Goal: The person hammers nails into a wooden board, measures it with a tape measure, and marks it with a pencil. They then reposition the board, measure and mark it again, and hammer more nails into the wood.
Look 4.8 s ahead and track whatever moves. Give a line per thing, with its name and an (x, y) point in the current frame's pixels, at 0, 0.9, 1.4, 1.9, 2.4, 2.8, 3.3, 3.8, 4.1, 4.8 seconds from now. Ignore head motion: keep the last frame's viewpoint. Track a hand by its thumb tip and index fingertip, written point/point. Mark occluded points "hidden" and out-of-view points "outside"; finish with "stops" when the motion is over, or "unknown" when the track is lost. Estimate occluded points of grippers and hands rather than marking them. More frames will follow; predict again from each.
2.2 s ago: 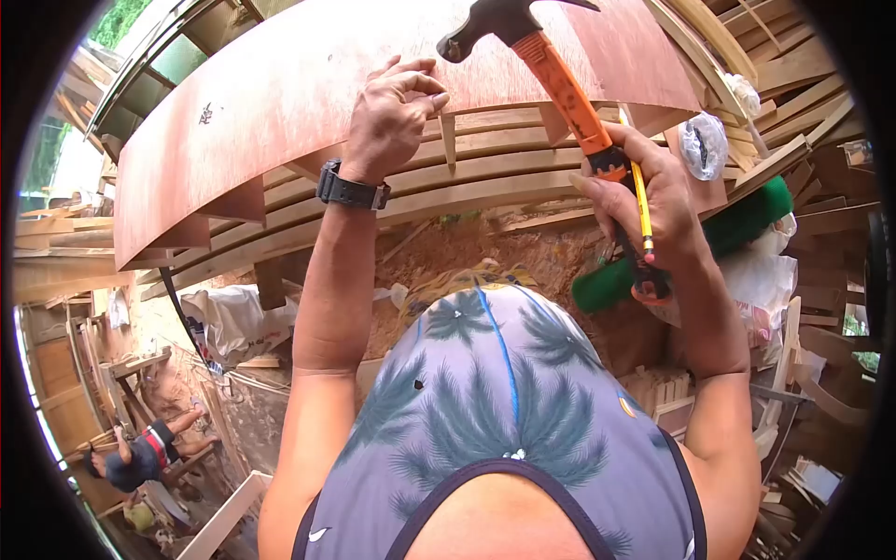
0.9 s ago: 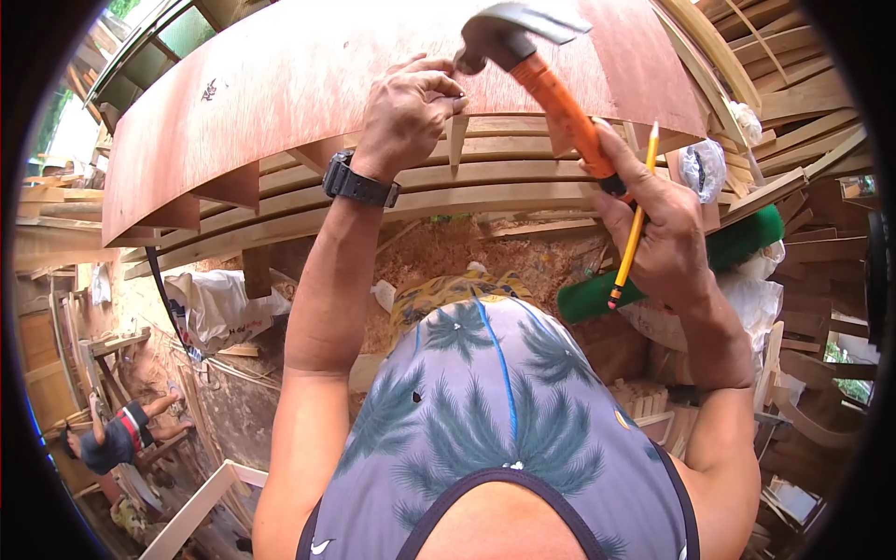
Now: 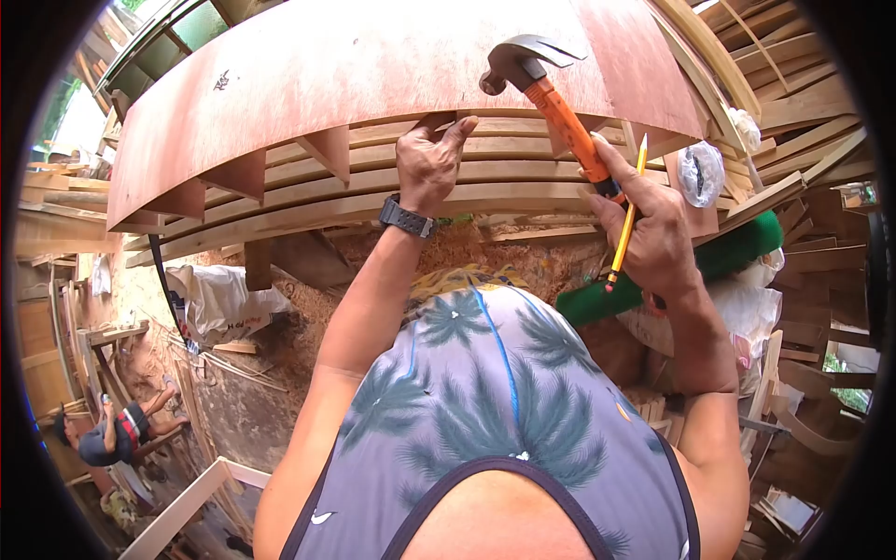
orange-handled claw hammer: (574, 137) (571, 146) (569, 149) (566, 138) (548, 130) (549, 129) (554, 219) (502, 156) (502, 149) (507, 149)
yellow pencil: (629, 217) (625, 222) (623, 223) (624, 217) (608, 204) (609, 201) (591, 253) hidden hidden hidden
left hand: (471, 117)/(465, 121) (469, 113)/(464, 112) (466, 109)/(465, 115) (432, 103)/(441, 103) (434, 102)/(444, 94) (438, 109)/(444, 89) (434, 115)/(437, 95) (433, 98)/(441, 91) (434, 101)/(444, 104) (436, 105)/(440, 94)
right hand: (598, 201)/(599, 138) (588, 210)/(592, 150) (587, 210)/(592, 150) (589, 204)/(592, 140) (578, 194)/(568, 130) (577, 192)/(569, 128) (554, 240)/(551, 213) (494, 109)/(486, 112) (495, 106)/(483, 107) (494, 108)/(493, 112)

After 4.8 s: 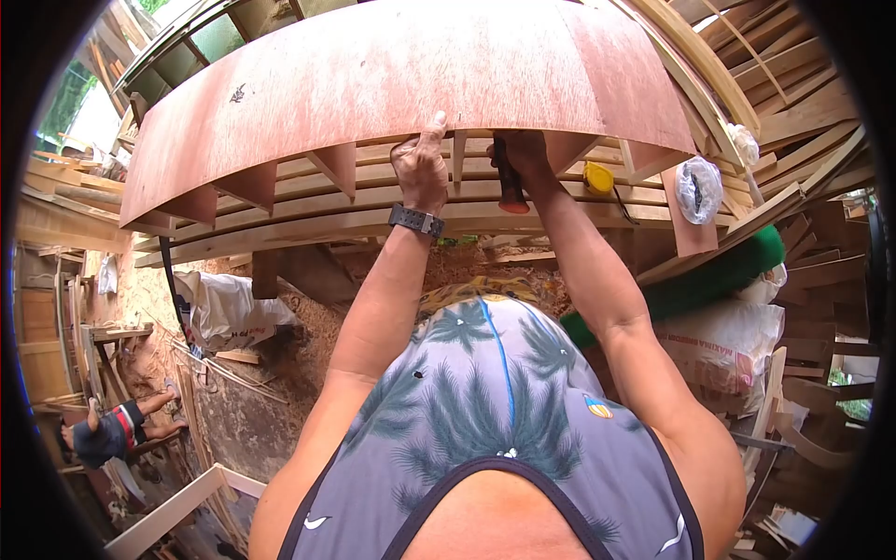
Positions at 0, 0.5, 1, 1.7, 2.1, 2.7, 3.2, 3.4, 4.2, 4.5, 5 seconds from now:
orange-handled claw hammer: (505, 168) (512, 176) (562, 191) (523, 129) (522, 130) (508, 128) (662, 250) (685, 253) (677, 191) (669, 204) (669, 204)
yellow pencil: hidden hidden (644, 274) (590, 211) (590, 210) (582, 205) (649, 296) (672, 295) (678, 196) (700, 195) (401, 64)
left hand: (437, 126)/(441, 115) (440, 125)/(440, 111) (437, 130)/(444, 116) (438, 132)/(443, 120) (435, 134)/(440, 120) (441, 134)/(448, 122) (406, 223)/(411, 208) (365, 276)/(370, 256) (290, 128)/(282, 133) (237, 153)/(230, 150) (264, 188)/(285, 184)
right hand: (493, 128)/(492, 132) (498, 132)/(496, 136) (599, 273)/(591, 206) (562, 208)/(553, 154) (563, 205)/(551, 144) (557, 199)/(547, 141) (628, 267)/(652, 261) (654, 276)/(679, 271) (665, 189)/(674, 192) (697, 182)/(704, 180) (368, 85)/(342, 61)

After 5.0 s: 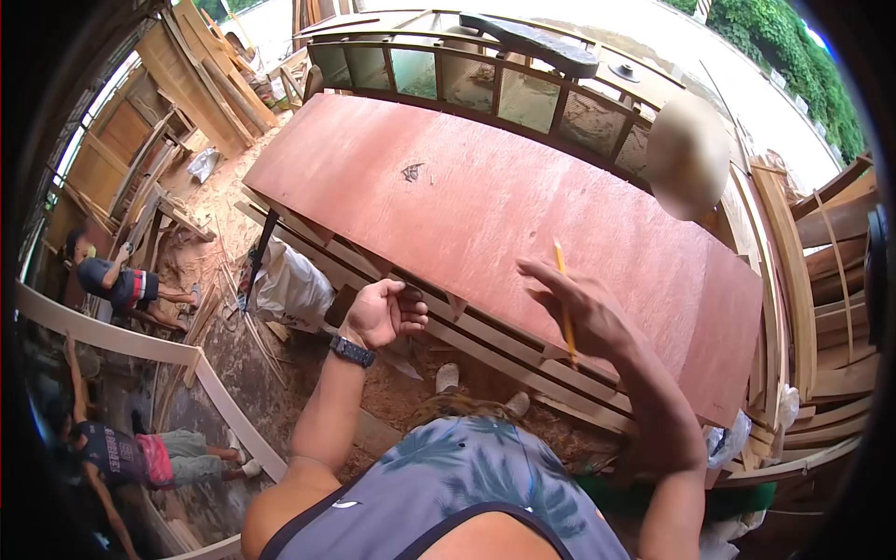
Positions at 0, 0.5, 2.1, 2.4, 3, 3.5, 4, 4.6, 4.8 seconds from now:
orange-handled claw hammer: (689, 449) (689, 449) (689, 449) (689, 449) (689, 449) (689, 449) (721, 428) (704, 440) (704, 440)
yellow pencil: (566, 301) (420, 186) (383, 327) (559, 434) (681, 546) (711, 501) (708, 414) hidden hidden
large reddish plywood board with dividers: (504, 217) (458, 196) (552, 242) stops
left hand: (396, 280)/(416, 293) (381, 229)/(422, 235) (396, 330)/(402, 324) (466, 398)/(466, 391) (738, 444)/(732, 439) (668, 470)/(661, 465) (529, 409)/(521, 408) (365, 309)/(369, 305) (339, 258)/(340, 270)
right hand: (532, 301)/(524, 261) (394, 195)/(392, 167) (368, 335)/(374, 314) (542, 422)/(557, 409) (687, 529)/(696, 526) (716, 485)/(722, 482) (706, 424)/(703, 420) (770, 346)/(771, 333) (699, 253)/(702, 239)

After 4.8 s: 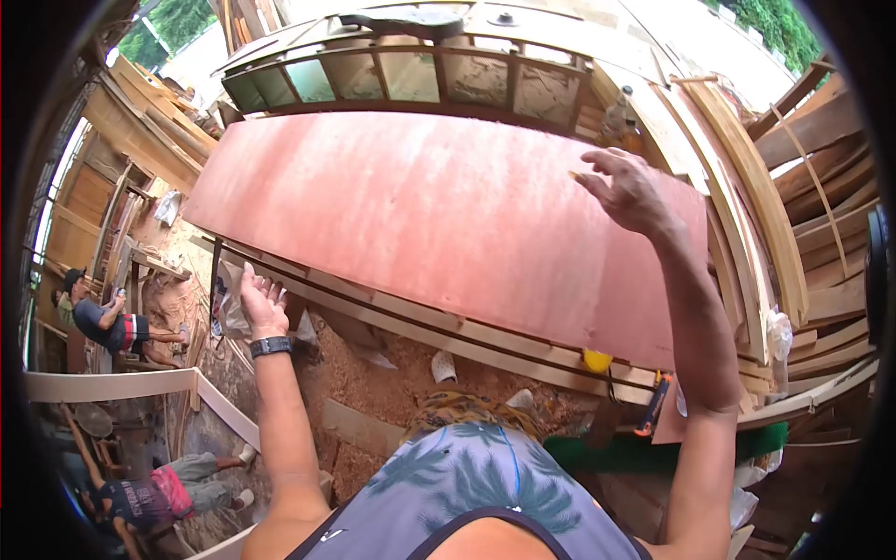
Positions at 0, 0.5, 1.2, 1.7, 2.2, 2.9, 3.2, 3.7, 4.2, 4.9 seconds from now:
large reddish plywood board with dividers: (448, 210) (394, 209) (371, 186) (351, 172) (448, 211) (393, 227) (380, 229) (302, 209) (112, 190) (433, 185)
left hand: (244, 264)/(260, 275) (228, 244)/(243, 237) (228, 226)/(235, 221) (177, 227)/(188, 212) (112, 158)/(114, 151) (162, 147)/(170, 137) (181, 140)/(189, 131) (183, 120)/(194, 109) (241, 9)/outside outside
right hand: (582, 174)/(589, 158) (458, 117)/(464, 109) (459, 99)/(497, 117) (471, 56)/(516, 71) (604, 141)/(636, 176) (269, 191)/(441, 204) (195, 198)/(373, 217) (118, 451)/(275, 418) (168, 449)/(184, 451) (192, 424)/(189, 403)

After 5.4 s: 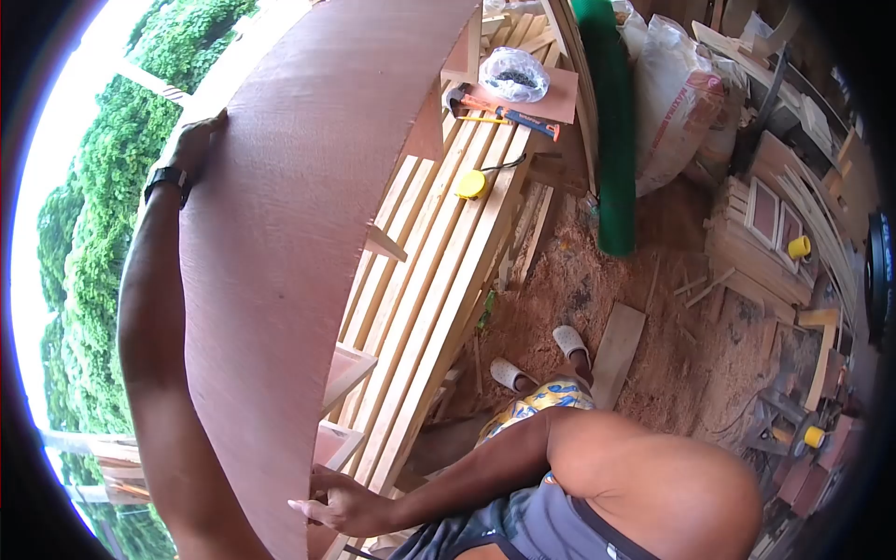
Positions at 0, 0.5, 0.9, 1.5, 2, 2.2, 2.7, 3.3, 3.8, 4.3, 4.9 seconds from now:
large reddish plywood board with dividers: (287, 245) (303, 266) (312, 272) (332, 268) (323, 267) (323, 267) (296, 348) (257, 347) (278, 315) (338, 267) (338, 267)
yellow tape measure: (470, 183) (470, 183) (470, 183) (470, 183) (470, 183) (470, 183) (470, 183) (470, 183) (470, 183) (470, 183) (501, 235)
left hand: (225, 120)/(223, 118) (251, 177)/(253, 181) (259, 178)/(263, 184) (276, 179)/(280, 178) (277, 231)/(257, 216) (265, 349)/(242, 338) (324, 516)/(332, 507) (304, 508)/(294, 503) (313, 505)/(306, 499) (451, 428)/(459, 420) (494, 222)/(486, 217)
right hand: (295, 500)/(287, 493) (292, 489)/(293, 481) (295, 482)/(305, 486) (314, 471)/(322, 479) (358, 494)/(356, 479) (450, 425)/(446, 425) (428, 101)/(426, 107) (403, 101)/(396, 108) (436, 95)/(421, 109) (489, 174)/(468, 155) (518, 240)/(493, 226)

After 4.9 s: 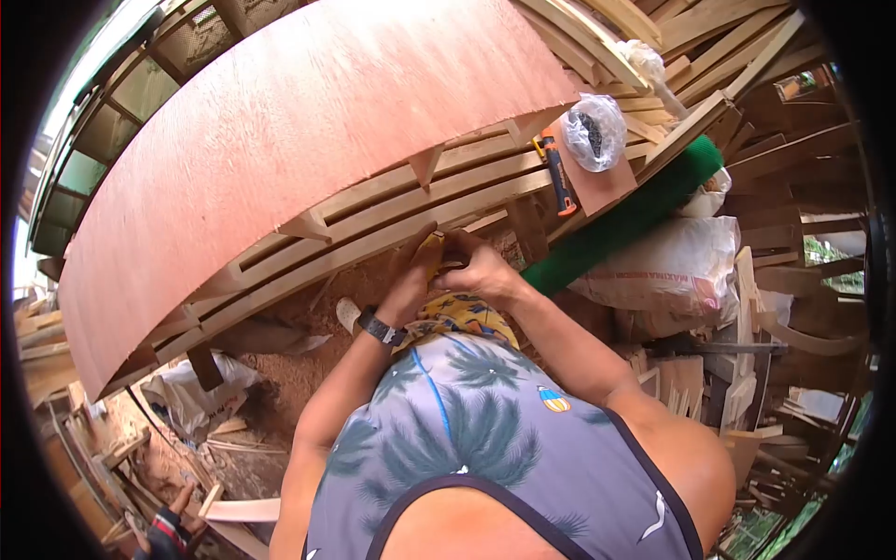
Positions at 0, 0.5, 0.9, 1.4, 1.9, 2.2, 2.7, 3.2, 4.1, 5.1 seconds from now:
yellow pencil: (539, 148) (539, 145) (538, 142) (538, 139) (561, 125) (600, 135) (618, 139) (610, 128) (518, 100) (515, 101)
yellow tape measure: (433, 245) (317, 275) (253, 292) (249, 284) (250, 283) (251, 280) (255, 276) (252, 271) (242, 261) (242, 261)
left hand: (436, 242)/(437, 223) (350, 254)/(327, 253) (274, 262)/(266, 256) (266, 255)/(259, 248) (271, 251)/(261, 242) (270, 252)/(261, 242) (275, 246)/(265, 238) (270, 245)/(263, 237) stops
right hand: (440, 278)/(432, 239) (555, 139)/(544, 138) (560, 118)/(548, 113) (540, 146)/(533, 133) (554, 140)/(546, 131) (605, 132)/(594, 122) (621, 139)/(611, 124) (643, 105)/(608, 121) (482, 90)/(471, 114) (479, 94)/(467, 116)

